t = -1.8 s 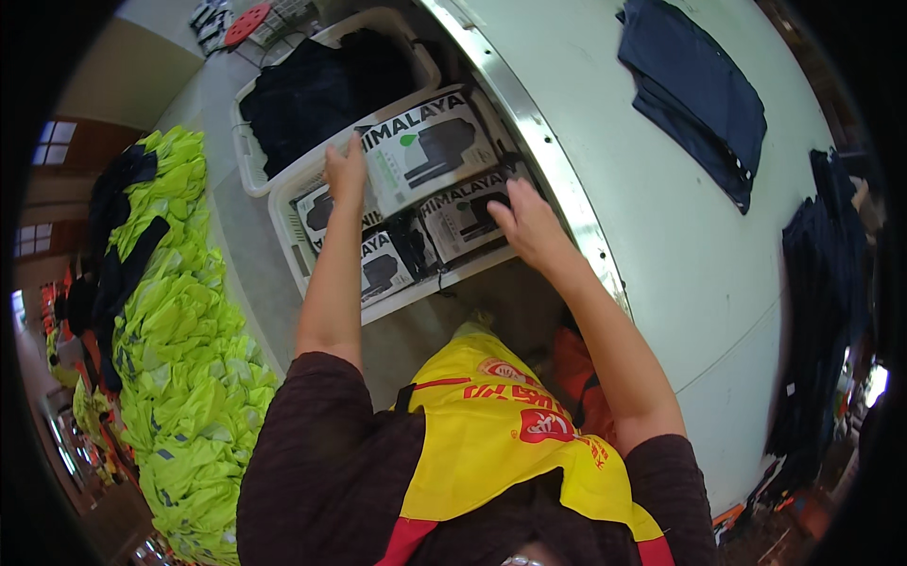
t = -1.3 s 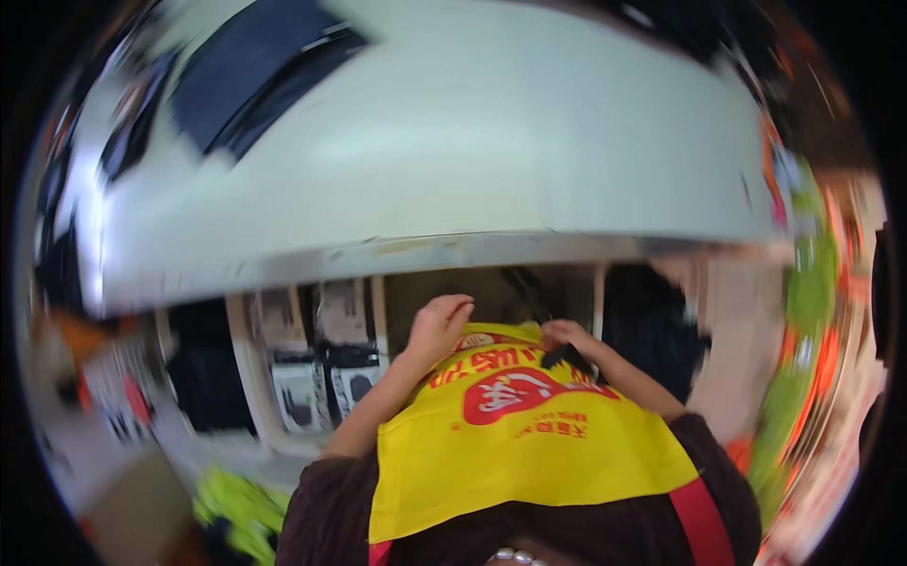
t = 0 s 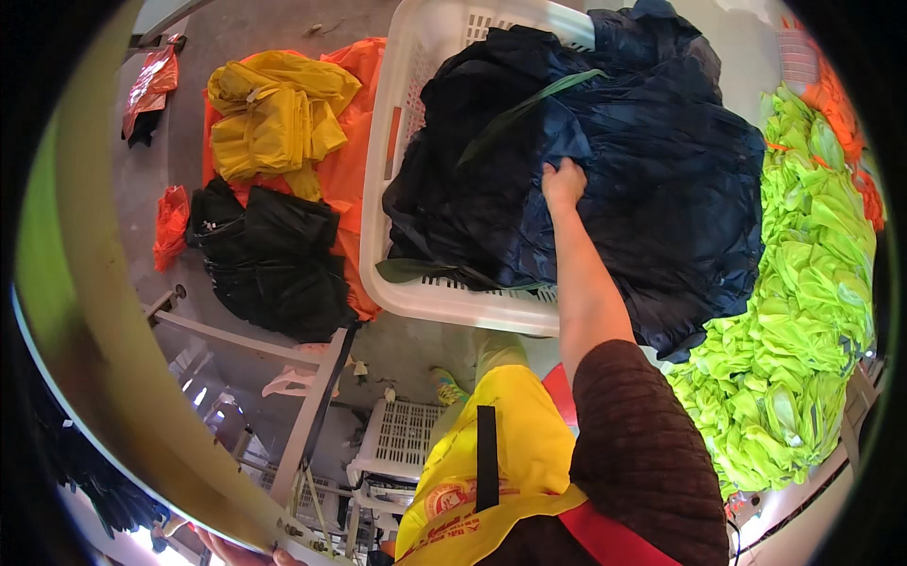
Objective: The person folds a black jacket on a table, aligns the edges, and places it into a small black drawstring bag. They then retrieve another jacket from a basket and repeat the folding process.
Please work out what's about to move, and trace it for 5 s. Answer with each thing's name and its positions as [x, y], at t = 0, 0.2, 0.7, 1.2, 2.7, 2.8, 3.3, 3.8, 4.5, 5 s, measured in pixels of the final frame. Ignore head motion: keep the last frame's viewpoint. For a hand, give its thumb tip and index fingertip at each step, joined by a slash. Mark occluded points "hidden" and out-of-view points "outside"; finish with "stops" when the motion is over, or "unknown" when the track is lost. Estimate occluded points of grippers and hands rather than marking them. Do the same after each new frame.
dark navy hooded jacket: [560, 177] [523, 162] outside outside hidden hidden [245, 531] [250, 493] [241, 520] [245, 550]
left hand: [281, 551]/[203, 520] [274, 540]/[204, 518] [355, 564]/outside outside outside outside [257, 563]/[248, 564] unknown
right hand: [541, 167]/[555, 171] [506, 216]/[521, 210] outside outside unknown

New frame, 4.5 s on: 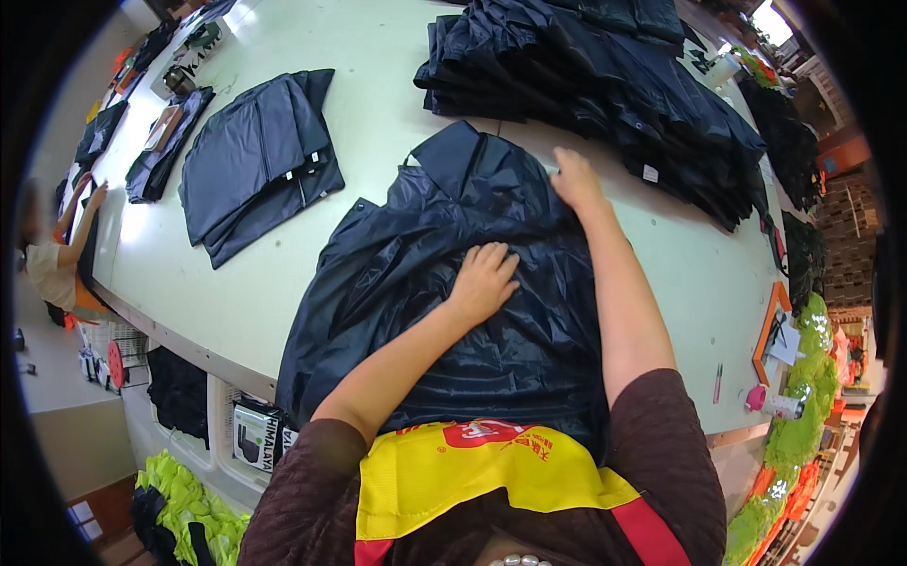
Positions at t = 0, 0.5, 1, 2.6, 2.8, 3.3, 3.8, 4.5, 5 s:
dark navy hooded jacket: [446, 304] [450, 326] [493, 351] [481, 372] [487, 363] [500, 351] [491, 352] [501, 345] [485, 339]
left hand: [516, 286]/[518, 258] [518, 264]/[523, 229] [451, 376]/[461, 373] [407, 346]/[411, 323] [397, 309]/[395, 296] [397, 286]/[388, 282] [365, 252]/[367, 256] [377, 224]/[385, 233] [381, 211]/[383, 196]
right hand: [563, 172]/[562, 157] [556, 299]/[547, 294] [645, 560]/[595, 517] [559, 385]/[559, 356] [598, 359]/[602, 352] [595, 339]/[599, 329] [625, 329]/[626, 320] [585, 349]/[595, 323] [616, 335]/[634, 323]

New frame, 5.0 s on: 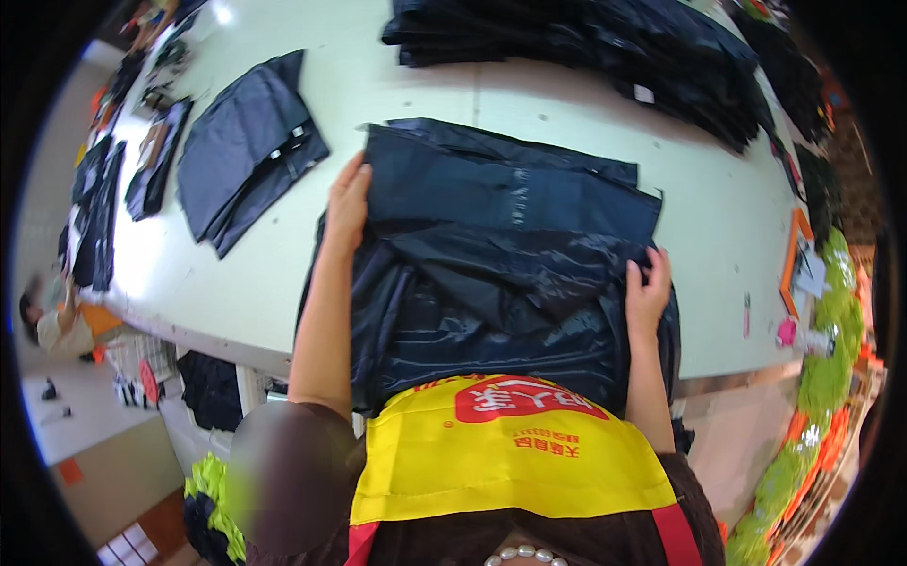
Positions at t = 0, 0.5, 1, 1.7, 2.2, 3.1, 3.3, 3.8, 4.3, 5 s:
dark navy hooded jacket: [493, 280] [478, 273] [467, 274] [507, 275] [490, 274] [453, 281] [456, 275] [478, 275] [489, 278] [486, 278]
pink thread snips: [745, 316] [745, 316] [745, 316] [745, 316] [745, 265] [414, 181] [420, 156] [716, 255] [711, 266] [711, 266]
left hand: [367, 168]/[368, 153] [367, 178]/[368, 160] [371, 158]/[376, 155] [351, 137]/[357, 142] [356, 144]/[361, 148] [388, 161]/[396, 162] [390, 160]/[397, 160] [374, 241]/[372, 236] [410, 239]/[398, 233] [470, 254]/[488, 222]
right hand: [633, 264]/[650, 250] [622, 247]/[630, 241] [547, 271]/[525, 238] [744, 314]/[760, 313] [744, 279]/[732, 271] [422, 166]/[412, 195] [438, 151]/[430, 178] [713, 254]/[717, 261] [548, 239]/[547, 209] [513, 271]/[520, 230]

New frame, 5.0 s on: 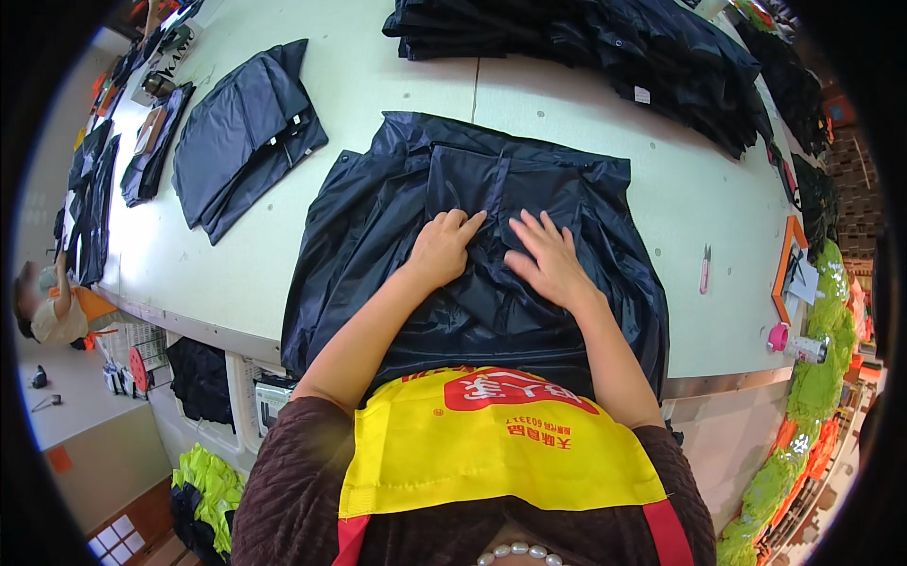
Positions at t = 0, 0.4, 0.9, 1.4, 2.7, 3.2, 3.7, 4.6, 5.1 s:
dark navy hooded jacket: [479, 269] [478, 267] [479, 271] [480, 273] [482, 265] [483, 258] [480, 252] [465, 255] [460, 246]
left hand: [465, 245]/[484, 213] [474, 303]/[501, 249] [470, 246]/[484, 224] [498, 268]/[499, 249] [495, 224]/[493, 212] [500, 201]/[494, 193] [500, 184]/[500, 173] [495, 177]/[504, 157] [508, 166]/[501, 155]
right hand: [507, 264]/[516, 223] [502, 289]/[506, 243] [540, 243]/[545, 226] [523, 242]/[508, 224] [517, 234]/[516, 216] [523, 211]/[528, 193] [519, 183]/[528, 169] [480, 139]/[481, 134] [457, 131]/[464, 127]

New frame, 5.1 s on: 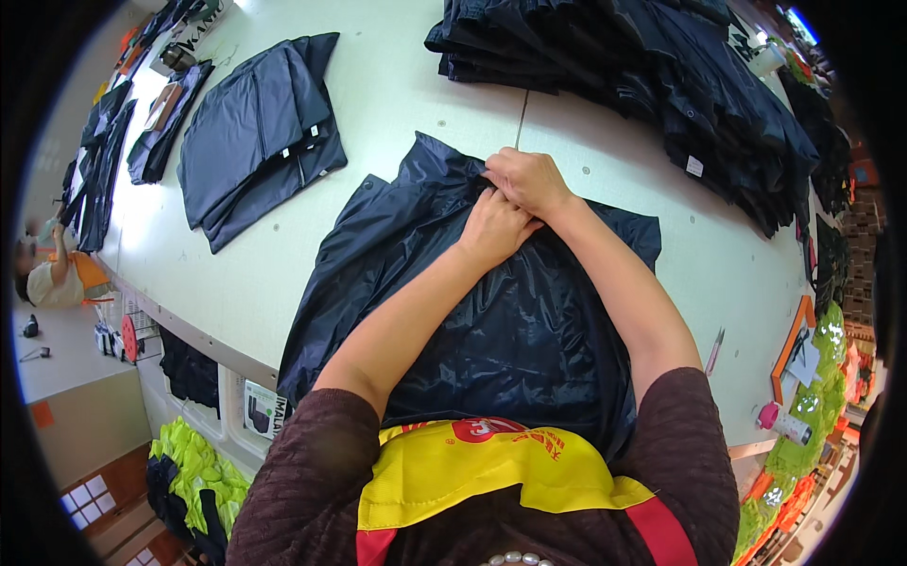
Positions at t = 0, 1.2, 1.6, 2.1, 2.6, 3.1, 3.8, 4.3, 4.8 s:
dark navy hooded jacket: [475, 304] [516, 305] [508, 305] [483, 293] [477, 293] [487, 307] [481, 319] [494, 323] [494, 357]
pink thread snips: [713, 352] [713, 352] [713, 352] [713, 352] [713, 352] [713, 352] [711, 347] [681, 344] [677, 385]
left hand: [540, 224]/[534, 209] [614, 234]/[607, 221] [607, 236]/[609, 230] [624, 232]/[623, 226] [622, 218]/[618, 216] [461, 169]/[453, 164] [399, 237]/[392, 229] [338, 321]/[314, 291] [359, 397]/[349, 360]
right hand: [490, 176]/[499, 171] [616, 200]/[617, 199] [622, 238]/[626, 235] [630, 228]/[635, 230] [635, 233]/[641, 235] [638, 224]/[642, 223] [716, 340]/[712, 342] [659, 340]/[668, 347] [647, 383]/[647, 359]

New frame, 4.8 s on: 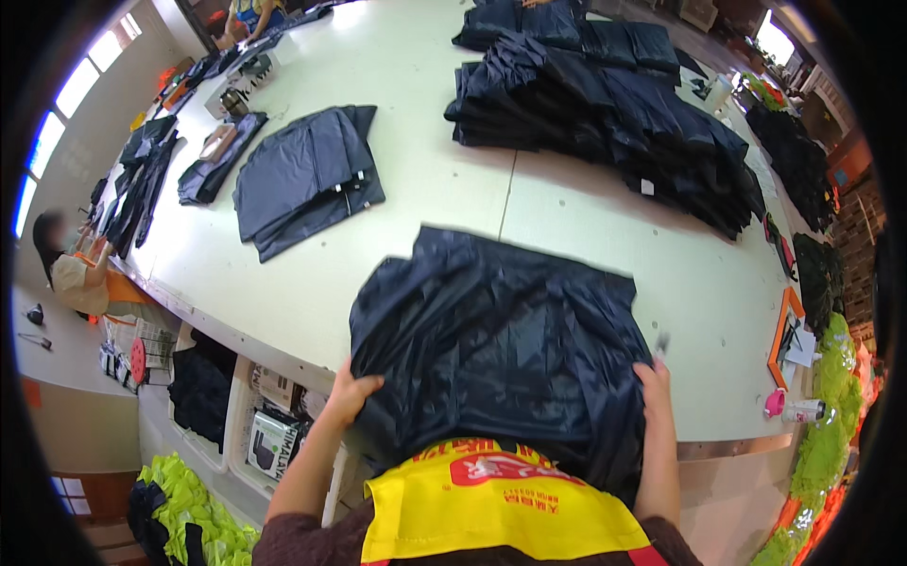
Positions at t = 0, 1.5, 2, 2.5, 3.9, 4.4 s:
dark navy hooded jacket: [499, 347] [502, 276] [481, 300] [475, 319] [481, 330] [482, 327]
pink thread snips: [660, 351] hidden [439, 341] [464, 396] [470, 414] [485, 394]
left hand: [381, 382]/[375, 355] [423, 317]/[412, 293] [403, 357]/[401, 339] [423, 361]/[434, 362] [441, 377]/[449, 383] [447, 371]/[453, 376]
right hand: [638, 367]/[635, 352] [546, 323]/[545, 317] [443, 348]/[443, 347] [459, 384]/[462, 363] [499, 405]/[515, 384] [504, 387]/[512, 371]

